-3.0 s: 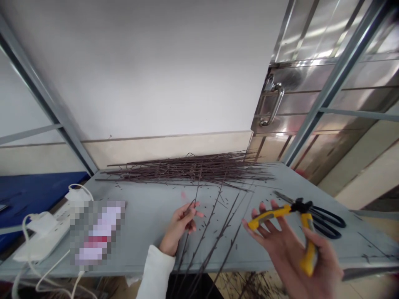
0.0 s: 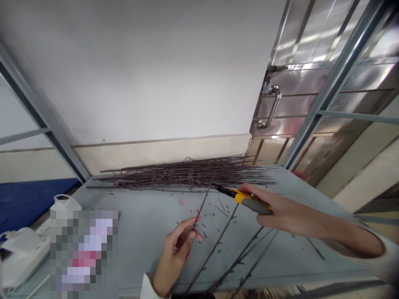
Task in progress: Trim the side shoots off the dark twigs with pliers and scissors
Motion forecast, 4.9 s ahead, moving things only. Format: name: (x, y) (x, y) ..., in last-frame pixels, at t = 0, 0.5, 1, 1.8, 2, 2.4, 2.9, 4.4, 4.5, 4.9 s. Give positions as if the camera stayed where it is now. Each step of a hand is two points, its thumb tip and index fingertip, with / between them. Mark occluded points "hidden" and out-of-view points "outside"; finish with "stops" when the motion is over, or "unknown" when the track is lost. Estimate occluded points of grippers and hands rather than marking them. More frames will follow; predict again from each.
yellow-handled cutting pliers: (241, 198) (239, 196) (237, 196) (232, 197) (232, 199) (233, 198) (241, 208) (239, 206) (236, 201) (238, 199)
dark branching twig: (196, 221) (198, 226) (199, 228) (209, 225) (210, 226) (205, 215) (207, 212) (210, 213) stops
left hand: (194, 231)/(199, 219) (196, 234)/(201, 222) (199, 236)/(204, 225) (216, 202)/(222, 213) (218, 204)/(225, 214) (213, 203)/(218, 214) (214, 203)/(221, 216) (212, 208)/(223, 214) (213, 208)/(223, 216) (215, 209)/(224, 222)
right hand: (256, 217)/(236, 197) (253, 215)/(234, 194) (249, 212)/(236, 199) (246, 209)/(232, 193) (250, 205)/(237, 193) (246, 210)/(238, 197) (260, 239)/(251, 229) (246, 227)/(238, 216) (242, 214)/(236, 204) (249, 208)/(238, 195)

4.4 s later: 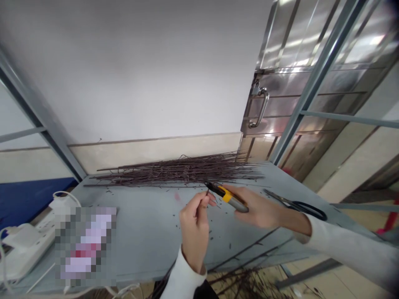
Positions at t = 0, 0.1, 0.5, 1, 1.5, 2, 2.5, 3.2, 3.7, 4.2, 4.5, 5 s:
yellow-handled cutting pliers: (228, 195) (226, 191) (228, 190) (233, 200) (237, 190) (228, 194) (257, 168) (229, 193) (226, 194) (229, 197) (235, 201) (247, 211)
dark branching twig: (202, 202) (202, 202) (201, 204) (201, 203) (197, 204) (200, 205) (195, 202) (196, 201) (197, 206) (199, 206) (202, 206) (210, 204)
left hand: (204, 197)/(213, 202) (205, 197)/(214, 203) (206, 197)/(214, 209) (204, 198)/(212, 210) (201, 197)/(208, 206) (205, 200)/(212, 209) (199, 197)/(205, 207) (200, 197)/(205, 205) (204, 200)/(210, 210) (204, 198)/(211, 210) (206, 198)/(213, 213) (215, 199)/(224, 214)
right hand: (234, 212)/(227, 204) (231, 202)/(226, 194) (237, 198)/(227, 186) (243, 222)/(240, 211) (244, 205)/(243, 195) (235, 207)/(232, 198) (248, 192)/(252, 186) (238, 209)/(235, 199) (234, 206)/(227, 192) (235, 209)/(230, 195) (239, 212)/(237, 201) (248, 235)/(249, 224)

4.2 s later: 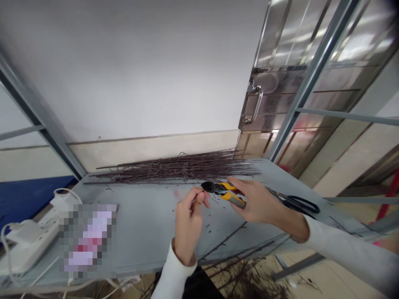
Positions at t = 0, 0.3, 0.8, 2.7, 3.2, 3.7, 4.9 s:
yellow-handled cutting pliers: (226, 191) (231, 195) (243, 203) (357, 197) (294, 199) hidden (244, 197)
dark branching twig: (197, 199) (200, 199) (207, 197) (221, 213) (212, 211) stops
left hand: (202, 192)/(209, 203) (204, 192)/(210, 205) (212, 193)/(221, 206) (219, 215)/(219, 214) (211, 214)/(211, 217) (212, 217)/(213, 220) (210, 215)/(214, 219)
right hand: (232, 203)/(227, 190) (235, 205)/(233, 194) (243, 226)/(245, 215) (339, 208)/(347, 188) (296, 216)/(276, 188) unknown

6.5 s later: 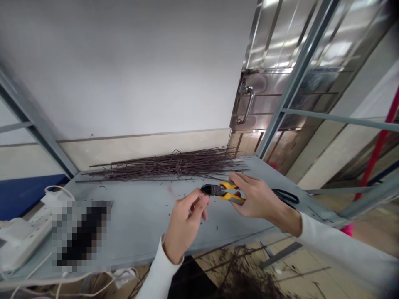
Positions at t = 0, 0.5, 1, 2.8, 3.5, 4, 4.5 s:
yellow-handled cutting pliers: (225, 191) (225, 199) (227, 191) (248, 190) (262, 225) stops
dark-handled scissors: (282, 195) (282, 195) (282, 195) (282, 195) (276, 193) (282, 175) (234, 189)
dark branching twig: (198, 203) (199, 202) (199, 202) (195, 201) (196, 199) (195, 197) (191, 196)
left hand: (205, 196)/(208, 208) (209, 194)/(211, 206) (207, 192)/(211, 192) (195, 191)/(194, 208) (196, 191)/(199, 204) (195, 189)/(198, 203) (195, 187)/(198, 197)
right hand: (233, 197)/(228, 187) (238, 215)/(229, 209) (236, 205)/(240, 198) (255, 203)/(251, 196) (279, 198)/(278, 198) (292, 182)/(289, 176) (223, 199)/(228, 192)

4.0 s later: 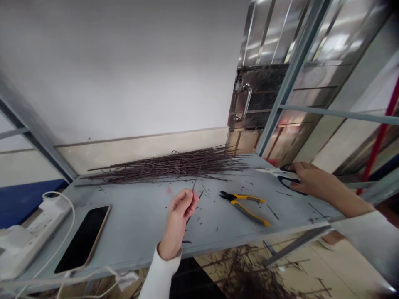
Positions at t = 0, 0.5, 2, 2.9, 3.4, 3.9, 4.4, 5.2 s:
yellow-handled cutting pliers: (242, 203) (242, 203) (242, 203) (242, 203) (242, 203) (242, 203) (242, 204) (205, 203)
dark-handled scissors: (281, 174) (223, 194) (210, 215) (221, 224) (222, 218) (267, 192) (266, 198) (266, 198)
dark branching twig: (191, 200) (188, 199) (192, 204) (196, 198) (187, 212) (183, 205) (191, 202) (188, 202)
left hand: (192, 192)/(195, 206) (192, 189)/(195, 199) (198, 195)/(203, 203) (197, 198)/(204, 200) (197, 196)/(200, 207) (185, 190)/(189, 203) (195, 191)/(199, 202) (192, 191)/(197, 201)
right hand: (291, 180)/(288, 174) (220, 200)/(226, 193) (212, 209)/(226, 200) (213, 206)/(236, 204) (215, 207)/(231, 195) (262, 190)/(273, 193) (245, 214)/(241, 194) (223, 205)/(214, 195)

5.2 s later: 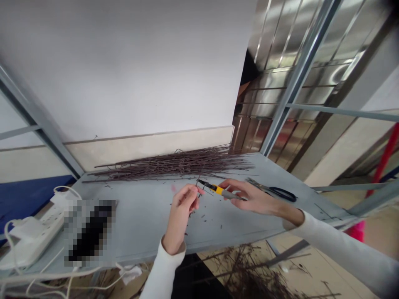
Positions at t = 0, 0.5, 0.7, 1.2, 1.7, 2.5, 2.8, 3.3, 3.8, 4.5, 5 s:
yellow-handled cutting pliers: (220, 191) (213, 194) (210, 194) (214, 195) hidden (221, 200) (224, 202) (223, 194) (226, 199) (231, 207) (230, 201)
dark branching twig: (194, 198) (194, 199) (197, 200) (194, 202) (193, 201) (194, 211) (197, 212) (199, 205) (207, 204) (202, 207) (202, 209)
left hand: (199, 187)/(203, 197) (198, 188)/(203, 198) (201, 190)/(206, 200) (200, 192)/(205, 202) (199, 191)/(204, 202) (206, 194)/(204, 206) (208, 194)/(206, 209) (206, 194)/(210, 203) (209, 199)/(214, 198) (208, 199)/(210, 211) (210, 200)/(215, 207)
right hand: (229, 202)/(219, 192) (228, 202)/(217, 191) (226, 202)/(216, 191) (219, 199)/(216, 186) (219, 193)/(220, 172) unknown

